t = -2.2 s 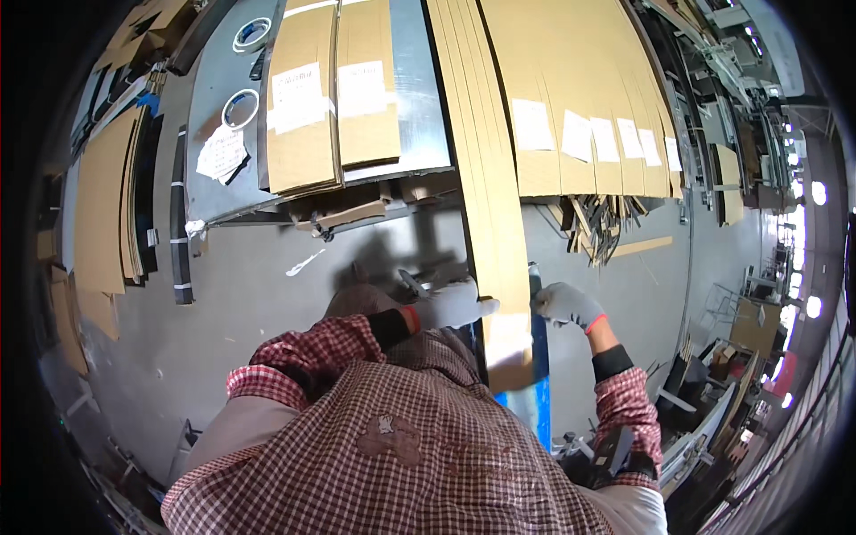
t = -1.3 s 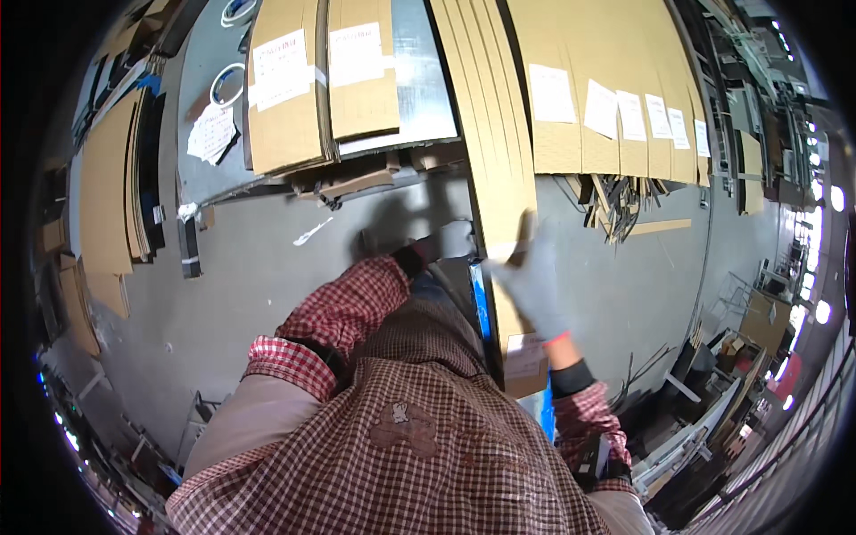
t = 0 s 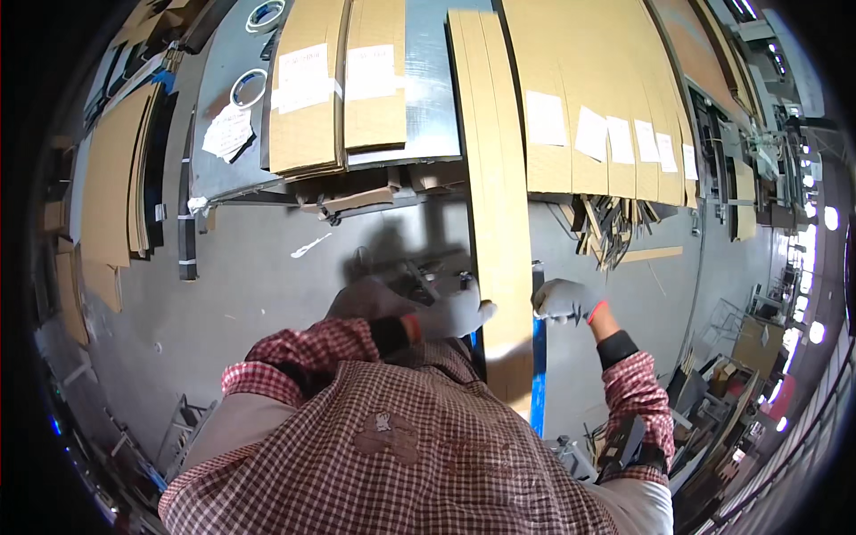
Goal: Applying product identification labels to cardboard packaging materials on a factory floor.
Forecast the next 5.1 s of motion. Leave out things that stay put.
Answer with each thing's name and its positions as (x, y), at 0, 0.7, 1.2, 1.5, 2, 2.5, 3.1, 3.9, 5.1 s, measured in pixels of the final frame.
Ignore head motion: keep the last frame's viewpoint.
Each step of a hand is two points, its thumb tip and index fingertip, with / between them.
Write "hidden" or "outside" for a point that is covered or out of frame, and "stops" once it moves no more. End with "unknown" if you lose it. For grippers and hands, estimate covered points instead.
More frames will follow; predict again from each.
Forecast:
labeled bundle of long cardboard strips: (503, 254) (506, 298) (493, 275) (513, 315) (510, 304) (516, 360) (512, 350) (524, 360) (532, 279)
roll of white tape: (539, 286) (537, 241) (530, 247) (526, 250) (540, 244) (552, 239) (547, 251) (539, 269) hidden
left hand: (492, 275)/(473, 233) (462, 257)/(458, 251) (441, 238)/(447, 229) (510, 253)/(511, 244) (508, 241)/(516, 217) (495, 280)/(473, 245) (473, 266)/(475, 255) (521, 267)/(521, 259) (495, 83)/(506, 77)
right hand: (541, 295)/(541, 299) (528, 247)/(521, 239) (474, 276)/(519, 235) (518, 259)/(542, 237) (543, 240)/(538, 237) (536, 262)/(533, 256) (519, 258)/(516, 255) (525, 279)/(545, 244) (521, 370)/(526, 322)

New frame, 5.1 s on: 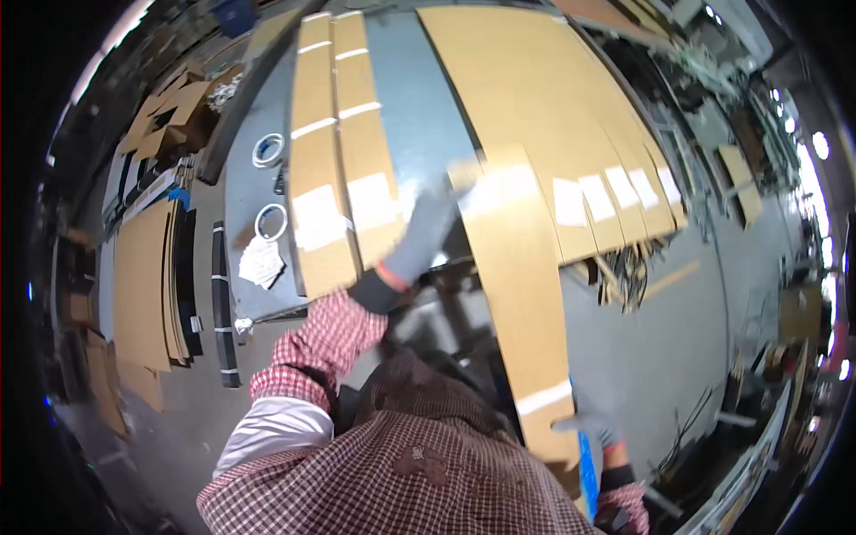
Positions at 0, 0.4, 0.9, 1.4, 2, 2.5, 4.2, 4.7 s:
labeled bundle of long cardboard strips: (534, 348) (412, 108) (372, 105) (350, 162) stops
labeled bundle of long cardboard strips: (488, 100) (488, 100) (488, 100) (488, 100) (483, 134) (498, 150) (523, 239) (524, 239)
roll of white tape: hidden hidden hidden hidden (560, 300) (565, 308) hidden (517, 346)
left hand: (464, 195)/(473, 183) (352, 197)/(330, 166) (341, 240)/(319, 208) (481, 271)/(481, 264) (513, 246)/(512, 250) (537, 285)/(539, 286) (518, 345)/(528, 332) (513, 352)/(521, 340)
right hand: (551, 424)/(549, 382) (462, 185)/(460, 167) (374, 107)/(381, 109) (561, 315)/(563, 317) (563, 269)/(554, 270) (561, 281)/(552, 278) (555, 322)/(551, 318) (534, 353)/(569, 310)

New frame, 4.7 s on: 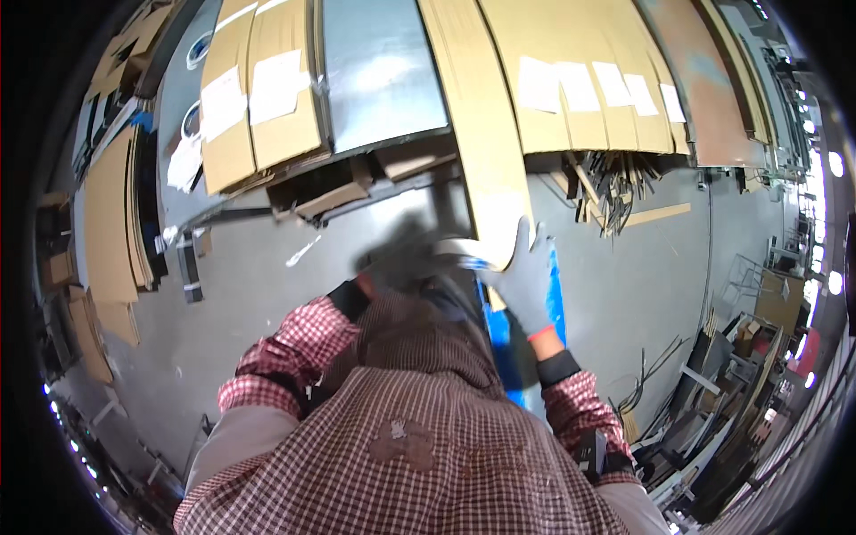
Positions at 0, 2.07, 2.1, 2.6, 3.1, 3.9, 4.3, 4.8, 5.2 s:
labeled bundle of long cardboard strips: (484, 127) (497, 160) (497, 160) (496, 175) (495, 179) (507, 273) (507, 273) (506, 288) (516, 288)
roll of white tape: (461, 253) (436, 231) (441, 230) (539, 219) (530, 239) (509, 285) (524, 276) (538, 268) (531, 226)
left hand: (456, 259)/(467, 247) (451, 240)/(460, 233) (445, 237)/(457, 231) (525, 243)/(528, 207) (493, 176)/(448, 158) (487, 289)/(489, 247) (473, 255)/(467, 254) (515, 270)/(518, 259) (525, 242)/(525, 221)
right hand: (482, 264)/(530, 218) (487, 264)/(525, 215) (486, 263)/(524, 215) (539, 227)/(542, 221) (517, 219)/(525, 215) (509, 303)/(481, 278) (513, 217)/(510, 208) (486, 261)/(523, 223) (535, 240)/(536, 226)

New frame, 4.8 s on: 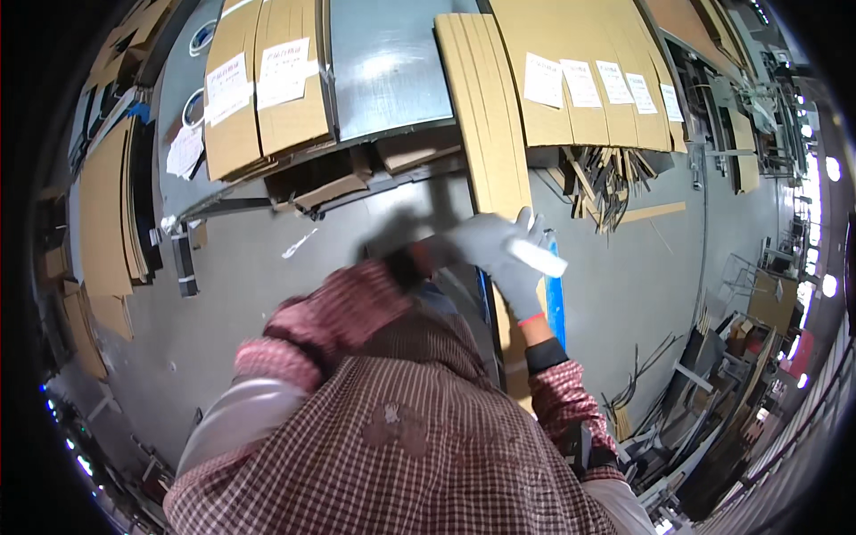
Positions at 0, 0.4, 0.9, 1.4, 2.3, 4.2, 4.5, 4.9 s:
labeled bundle of long cardboard strips: (508, 274) (518, 275) (515, 274) (538, 352) (529, 312) (529, 326) (531, 175) outside
roll of white tape: (536, 257) (529, 216) hidden hidden (548, 245) (530, 210) (505, 163) (462, 93)
left hand: (514, 259)/(517, 248) (523, 232)/(523, 211) (494, 163)/(473, 143) (506, 247)/(481, 221) (484, 274)/(474, 233) (498, 233)/(500, 213) outside (313, 164)/(312, 145)
right hand: (484, 251)/(521, 212) (533, 230)/(533, 215) (550, 282)/(559, 284) (561, 417)/(555, 388) (560, 254)/(534, 242) (526, 210)/(533, 201) (540, 349)/(537, 304) (415, 25)/(436, 19)

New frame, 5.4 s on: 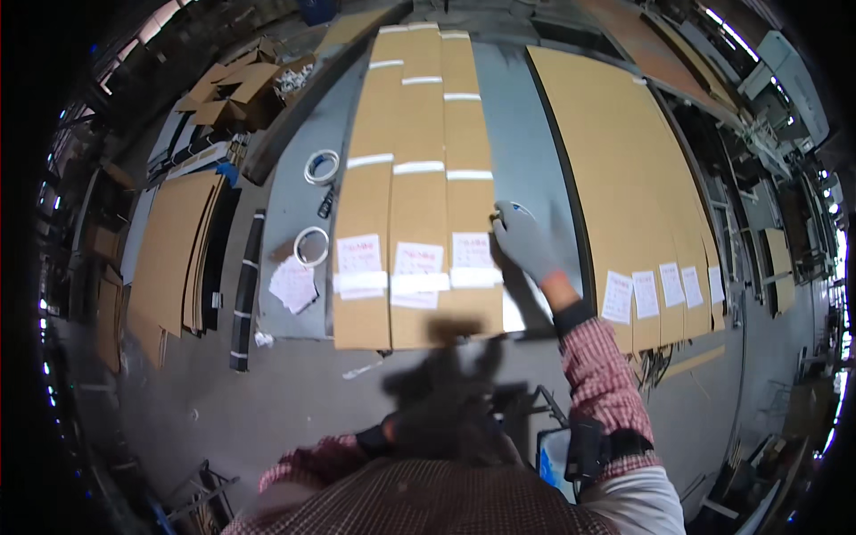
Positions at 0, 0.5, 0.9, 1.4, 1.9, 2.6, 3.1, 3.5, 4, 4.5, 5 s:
labeled bundle of long cardboard strips: (467, 144) (528, 253) stops
labeled bundle of long cardboard strips: (591, 171) (590, 202) (584, 218) (599, 245) (606, 285) (597, 308) (603, 306) (599, 287) (592, 282) (615, 359) (600, 363)
roll of white tape: (518, 217) (627, 423) (624, 411) (619, 393) hidden hidden (604, 410) (624, 385) (631, 394) (640, 405) (638, 400)
left hand: (480, 419)/(489, 401) (599, 323)/(599, 323) (596, 326)/(594, 321) (607, 371)/(606, 366) (584, 430)/(574, 410) (585, 396)/(587, 395) (581, 410)/(589, 398) (616, 393)/(617, 379) (604, 362)/(585, 339) (618, 414)/(604, 372) (584, 402)/(587, 393)
right hand: (494, 223)/(499, 209) (615, 426)/(619, 425) (628, 359)/(621, 366) (622, 374)/(618, 374) (624, 400)/(636, 380) (602, 386)/(598, 377) (586, 407)/(622, 380) (621, 397)/(623, 389) (619, 374)/(619, 370) (643, 419)/(632, 404) (611, 382)/(606, 380)

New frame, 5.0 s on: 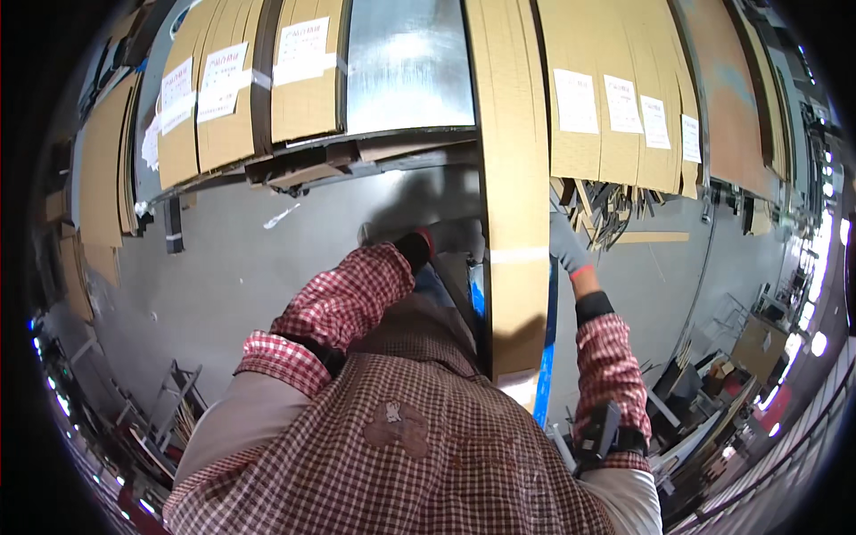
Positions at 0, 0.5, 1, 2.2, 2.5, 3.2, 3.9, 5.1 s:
labeled bundle of long cardboard strips: (518, 194) (514, 180) (512, 193) (515, 299) (515, 299) (515, 299) (517, 309) (520, 336)
roll of white tape: (559, 251) (562, 246) (543, 242) (521, 305) (536, 283) (558, 246) hidden hidden
left hand: (491, 243)/(499, 232) (543, 256)/(547, 238) (529, 260)/(534, 236) (517, 300)/(520, 250) (481, 243)/(484, 224) (540, 253)/(543, 238) (507, 241)/(491, 204) (470, 248)/(474, 236)
right hand: (532, 222)/(526, 218) (508, 277)/(539, 241) (538, 263)/(544, 252) (532, 317)/(502, 295) (530, 234)/(524, 225) (548, 261)/(580, 227) (550, 238)/(545, 234) (543, 244)/(541, 239)

